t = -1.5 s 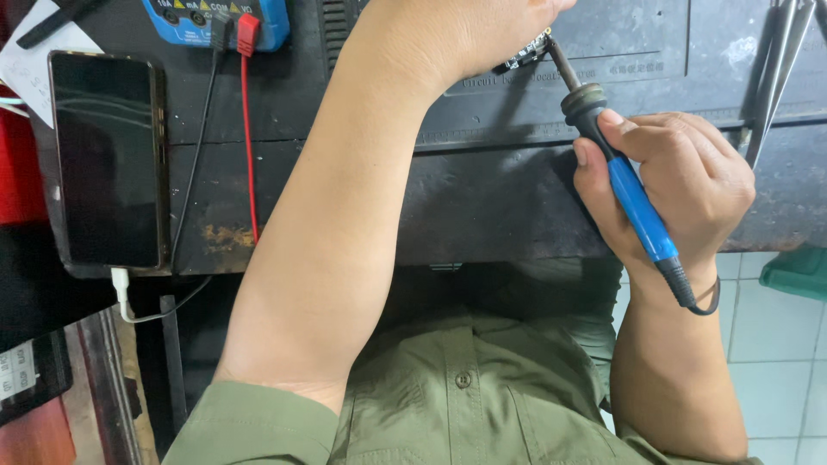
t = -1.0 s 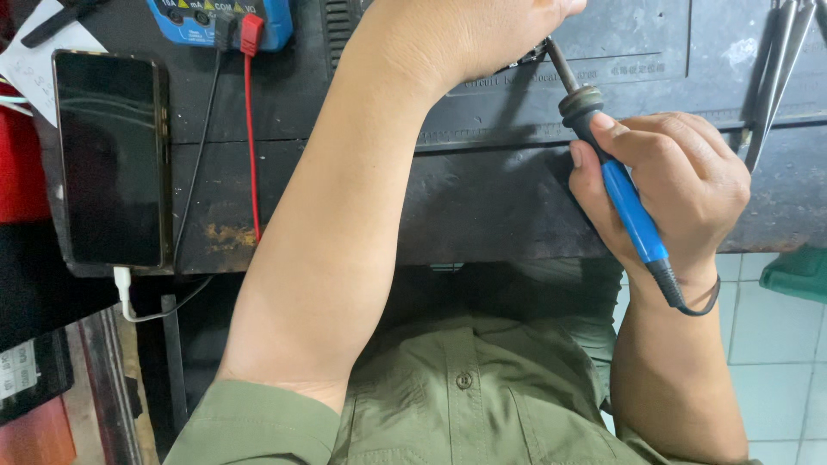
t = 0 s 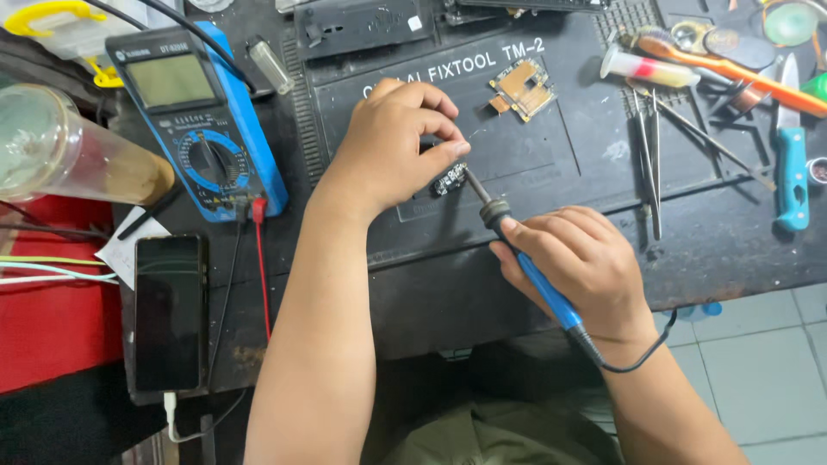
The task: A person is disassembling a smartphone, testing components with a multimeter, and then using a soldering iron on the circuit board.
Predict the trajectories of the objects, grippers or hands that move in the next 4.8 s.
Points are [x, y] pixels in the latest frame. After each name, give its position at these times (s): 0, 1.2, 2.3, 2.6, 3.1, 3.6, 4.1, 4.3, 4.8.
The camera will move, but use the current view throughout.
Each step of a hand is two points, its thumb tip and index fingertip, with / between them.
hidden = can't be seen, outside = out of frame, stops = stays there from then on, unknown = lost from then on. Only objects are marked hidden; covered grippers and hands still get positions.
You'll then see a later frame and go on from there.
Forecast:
blue-handled soldering iron: [527, 262] [526, 264] [524, 264] [522, 266] [523, 266] [562, 279] [632, 267] [721, 260] [741, 248]
copper-shielded phone motherboard: [522, 90] [522, 90] [522, 90] [522, 90] [522, 90] [522, 90] [522, 90] [522, 90] [573, 54]
left hand: [465, 154]/[460, 161] [462, 150]/[461, 152] [468, 149]/[469, 151] [471, 151]/[472, 154] [466, 140]/[466, 141] [457, 120]/[455, 124] [468, 106]/[460, 76] [513, 119]/[489, 76] [548, 95]/[578, 25]
right hand: [499, 249]/[513, 242] [494, 248]/[513, 245] [492, 251]/[508, 238] [491, 251]/[504, 237] [493, 251]/[508, 242] [538, 251]/[550, 254] [617, 239]/[636, 223] [716, 232]/[722, 217] [746, 224]/[738, 206]

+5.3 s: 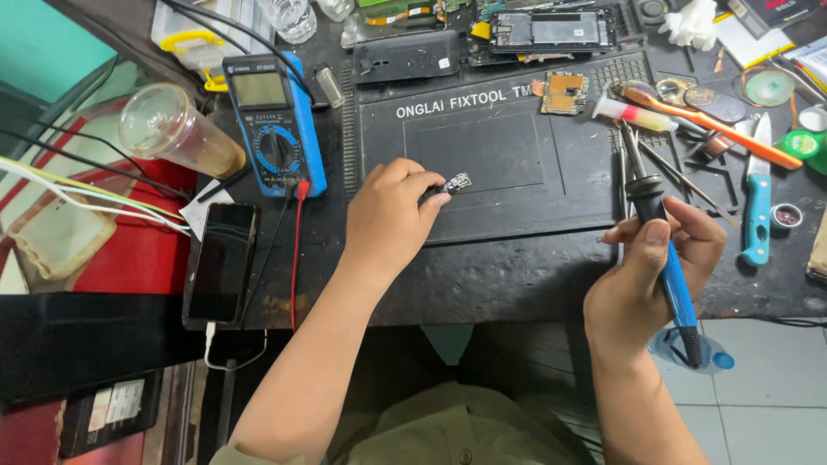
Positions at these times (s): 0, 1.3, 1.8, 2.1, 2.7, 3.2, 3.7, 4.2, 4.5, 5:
blue-handled soldering iron: [665, 252] [613, 261] [597, 254] stops
small black circuit board: [455, 183] [481, 206] stops
left hand: [448, 207]/[442, 192] [470, 223]/[484, 192] [470, 214]/[480, 195] stops
right hand: [664, 236]/[666, 220] [570, 264]/[590, 247] [566, 257]/[580, 244] stops

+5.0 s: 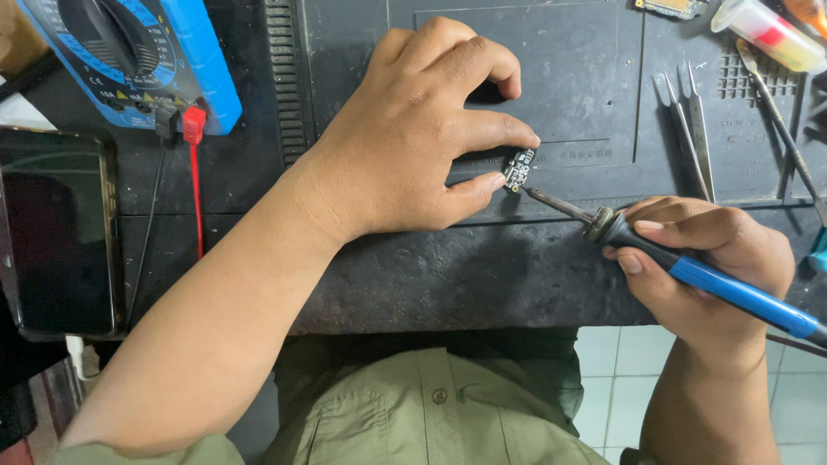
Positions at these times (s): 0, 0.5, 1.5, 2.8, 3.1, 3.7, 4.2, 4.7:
blue-handled soldering iron: [680, 266] [688, 266] [686, 257] [686, 260] [693, 259] [690, 261] [691, 262] [710, 259]
right hand: [625, 259]/[653, 247] [635, 257]/[661, 241] [636, 249]/[662, 233] [635, 252]/[662, 237] [645, 248]/[676, 238] [643, 246]/[672, 239] [645, 248]/[671, 238] [664, 246]/[691, 233]

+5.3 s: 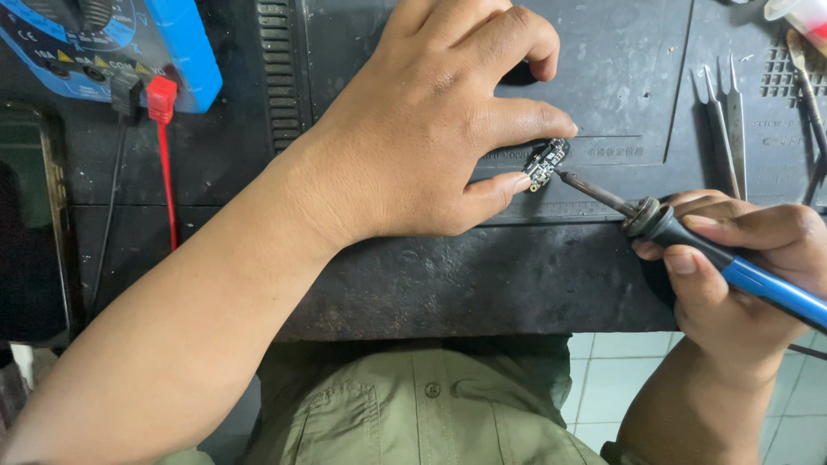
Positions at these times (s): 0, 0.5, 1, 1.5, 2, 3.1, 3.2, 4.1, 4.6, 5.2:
blue-handled soldering iron: [731, 267] [725, 267] [727, 269] [738, 268] [791, 278] outside outside outside outside outside
small black circuit board: [547, 163] [546, 166] [547, 165] [546, 164] [548, 157] [559, 156] [561, 156] [524, 33] hidden hidden
left hand: [528, 193]/[564, 134] [530, 191]/[556, 143] [529, 192]/[553, 145] [531, 191]/[555, 144] [527, 190]/[566, 131] [557, 106]/[618, 164] [589, 95]/[609, 155] [510, 41]/[525, 18] outside [709, 4]/outside
right hand: [680, 249]/[713, 240] [673, 249]/[710, 240] [675, 251]/[711, 244] [691, 248]/[717, 238] [752, 262]/[778, 242] outside outside outside outside outside

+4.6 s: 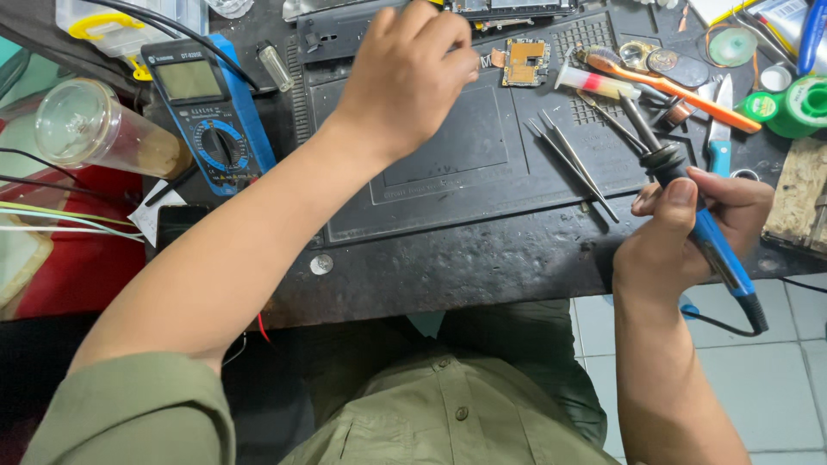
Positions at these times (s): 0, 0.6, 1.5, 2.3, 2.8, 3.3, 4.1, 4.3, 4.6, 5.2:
blue-handled soldering iron: [702, 226] [714, 234] [673, 237] [539, 199] [526, 223] [517, 225] stops
copper-shielded phone motherboard: [525, 62] [531, 71] [488, 153] [462, 143] [466, 145] [466, 144] [466, 145] [467, 145] [465, 144] [450, 138]
left hand: [469, 80]/[456, 78] [517, 92]/[576, 26] [484, 173]/[506, 95] [449, 162]/[423, 187] [435, 161]/[425, 194] [435, 168]/[430, 191] [437, 168]/[431, 184] [437, 170]/[428, 186] [433, 169]/[423, 184] [392, 128]/[390, 144]
right hand: [688, 193]/[696, 195] [703, 204]/[707, 202] [662, 210]/[674, 205] [518, 178]/[539, 172] [496, 204]/[523, 199] [489, 205]/[512, 201] stops

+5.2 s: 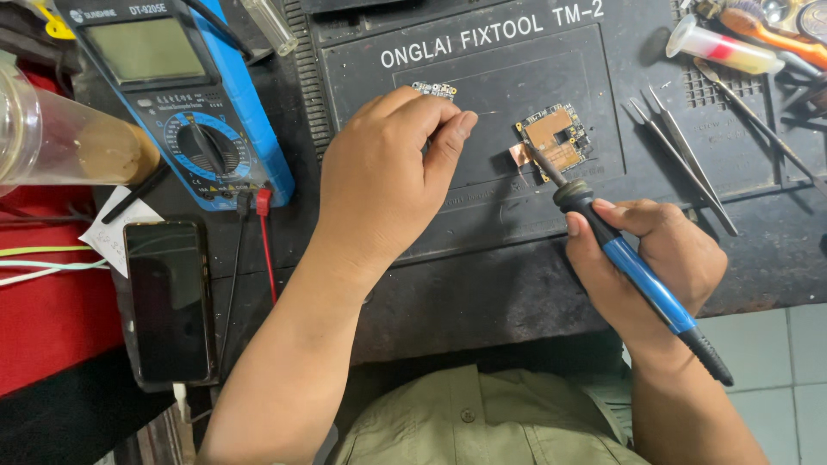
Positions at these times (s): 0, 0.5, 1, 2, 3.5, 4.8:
blue-handled soldering iron: [618, 249] [642, 253] [616, 247] [617, 248] outside outside
left hand: [467, 126]/[454, 145] [504, 142]/[457, 185] [518, 178]/[509, 193] [487, 166]/[479, 187] outside/[609, 15] unknown
right hand: [577, 219]/[609, 218] [602, 222]/[640, 219] [576, 220]/[609, 216] [577, 219]/[608, 217] outside outside

